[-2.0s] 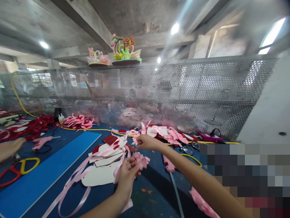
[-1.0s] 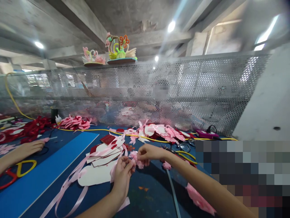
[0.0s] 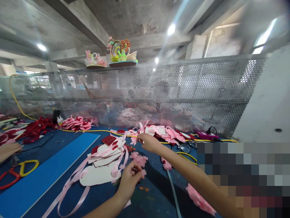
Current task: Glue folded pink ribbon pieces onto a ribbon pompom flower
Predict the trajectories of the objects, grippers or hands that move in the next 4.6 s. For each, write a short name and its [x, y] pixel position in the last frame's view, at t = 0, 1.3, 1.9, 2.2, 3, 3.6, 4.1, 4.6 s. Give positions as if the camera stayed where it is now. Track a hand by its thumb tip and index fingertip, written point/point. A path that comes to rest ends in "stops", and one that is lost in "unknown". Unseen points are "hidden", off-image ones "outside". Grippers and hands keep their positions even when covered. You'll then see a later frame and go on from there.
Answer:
pink hot glue gun: [167, 164] [174, 173] [169, 200] [169, 202] [168, 202] [166, 183] stops
folded pink ribbon piece: [143, 173] [144, 172] [146, 175] [146, 176] [146, 177] [152, 186] [163, 205] [163, 203]
left hand: [145, 172]/[141, 171] [145, 171]/[138, 164] [147, 175]/[140, 166] [147, 175]/[140, 166] [147, 175]/[141, 167] [155, 185]/[144, 173] [164, 204]/[154, 186] [165, 205]/[155, 189]
right hand: [136, 144]/[136, 140] [179, 178]/[171, 167] [175, 200]/[175, 204] [176, 200]/[175, 204] [176, 200]/[175, 204] [178, 195]/[166, 179] [168, 205]/[165, 208] [169, 203]/[167, 209]

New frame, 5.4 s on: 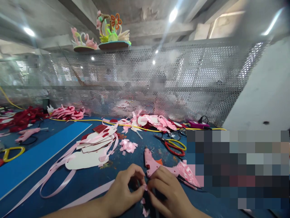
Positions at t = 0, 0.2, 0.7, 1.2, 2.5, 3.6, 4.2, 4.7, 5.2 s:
left hand: [144, 186]/[145, 179] [143, 189]/[147, 187] [142, 193]/[146, 195] [142, 195]/[147, 196] [140, 196]/[146, 201] [146, 186]/[148, 186] [147, 190]/[148, 174] [143, 178]/[143, 164] [145, 182]/[146, 168]
right hand: [151, 187]/[149, 191] [150, 190]/[149, 194] [149, 188]/[149, 194] [150, 187]/[150, 193] [149, 190]/[151, 195] [152, 176]/[158, 186] [157, 164]/[163, 179] [149, 181]/[152, 181] [147, 186]/[152, 189]

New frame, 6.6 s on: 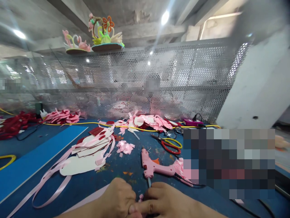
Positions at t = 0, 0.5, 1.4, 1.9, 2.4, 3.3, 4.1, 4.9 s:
pink hot glue gun: [150, 165] [150, 165] [150, 165] [150, 165] [149, 162] [157, 169] [154, 173] [154, 173]
folded pink ribbon piece: hidden hidden hidden hidden [104, 163] [130, 154] stops
left hand: [139, 214]/[127, 211] [142, 212]/[129, 212] [110, 166]/[110, 164] [99, 166]/[98, 169] [105, 157]/[103, 159] [131, 152]/[126, 144] [132, 154]/[127, 144] [132, 154]/[128, 145]
right hand: outside outside [155, 168]/[150, 157] [154, 168]/[149, 159] [156, 169]/[151, 159] [155, 166]/[154, 169] [154, 172]/[157, 175] [154, 171]/[155, 174]

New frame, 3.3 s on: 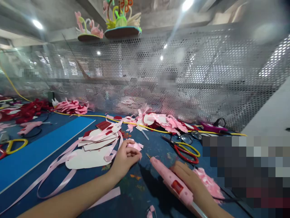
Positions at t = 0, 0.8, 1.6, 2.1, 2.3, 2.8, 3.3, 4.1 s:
pink hot glue gun: [171, 180] [167, 184] [167, 183] [162, 166] [161, 169] stops
folded pink ribbon piece: [140, 157] [142, 159] [142, 160] [144, 161] [149, 172] [158, 191] [160, 195] [158, 190]
left hand: [141, 155]/[135, 144] [142, 157]/[137, 146] [142, 158]/[138, 147] [142, 158]/[137, 147] [147, 168]/[140, 154] [156, 189]/[149, 167] [159, 194]/[153, 170] [154, 189]/[153, 171]
right hand: [170, 177]/[167, 179] [167, 183]/[170, 187] [168, 182]/[167, 185] [175, 178]/[166, 161] [170, 178]/[165, 174] [159, 195]/[159, 194] [158, 197]/[164, 197] [163, 190]/[164, 197]

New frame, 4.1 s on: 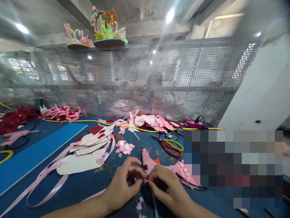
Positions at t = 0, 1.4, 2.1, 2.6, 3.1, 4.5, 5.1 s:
pink hot glue gun: [149, 162] [149, 162] [149, 162] [154, 156] [164, 150] [161, 151] [159, 153]
left hand: [142, 181]/[141, 165] [140, 192]/[146, 200] [146, 195]/[148, 197] [154, 214]/[161, 212] [155, 212]/[159, 213] [124, 139]/[126, 140] [124, 139]/[124, 139]
right hand: [149, 181]/[150, 186] [153, 186]/[154, 193] [156, 166]/[155, 164] [159, 166]/[157, 159] [160, 157]/[161, 152] [160, 158]/[159, 153] [158, 160]/[157, 155]

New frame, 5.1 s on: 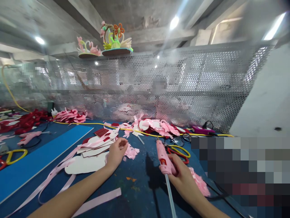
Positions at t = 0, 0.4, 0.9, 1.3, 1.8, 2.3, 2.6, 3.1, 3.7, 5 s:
pink hot glue gun: [164, 159] [163, 163] [160, 178] [160, 179] [159, 179] [158, 179] [158, 178] [155, 166] stops
folded pink ribbon piece: hidden [128, 146] [136, 154] [139, 157] [140, 158] [140, 158] [139, 158] [147, 170] [153, 181] [153, 183]
left hand: [128, 143]/[128, 143] [130, 145]/[127, 142] [137, 152]/[130, 145] [139, 156]/[133, 146] [138, 157]/[134, 147] [138, 157]/[134, 147] [139, 157]/[134, 147] [147, 168]/[140, 154] [151, 180]/[147, 161] [150, 182]/[150, 167]
right hand: [163, 166]/[162, 161] [163, 171]/[163, 165] [160, 175]/[161, 180] [160, 176]/[162, 182] [161, 175]/[162, 182] [161, 175]/[163, 182] [161, 176]/[163, 182] [165, 177]/[156, 165] [156, 180]/[152, 182] [158, 183]/[157, 188]

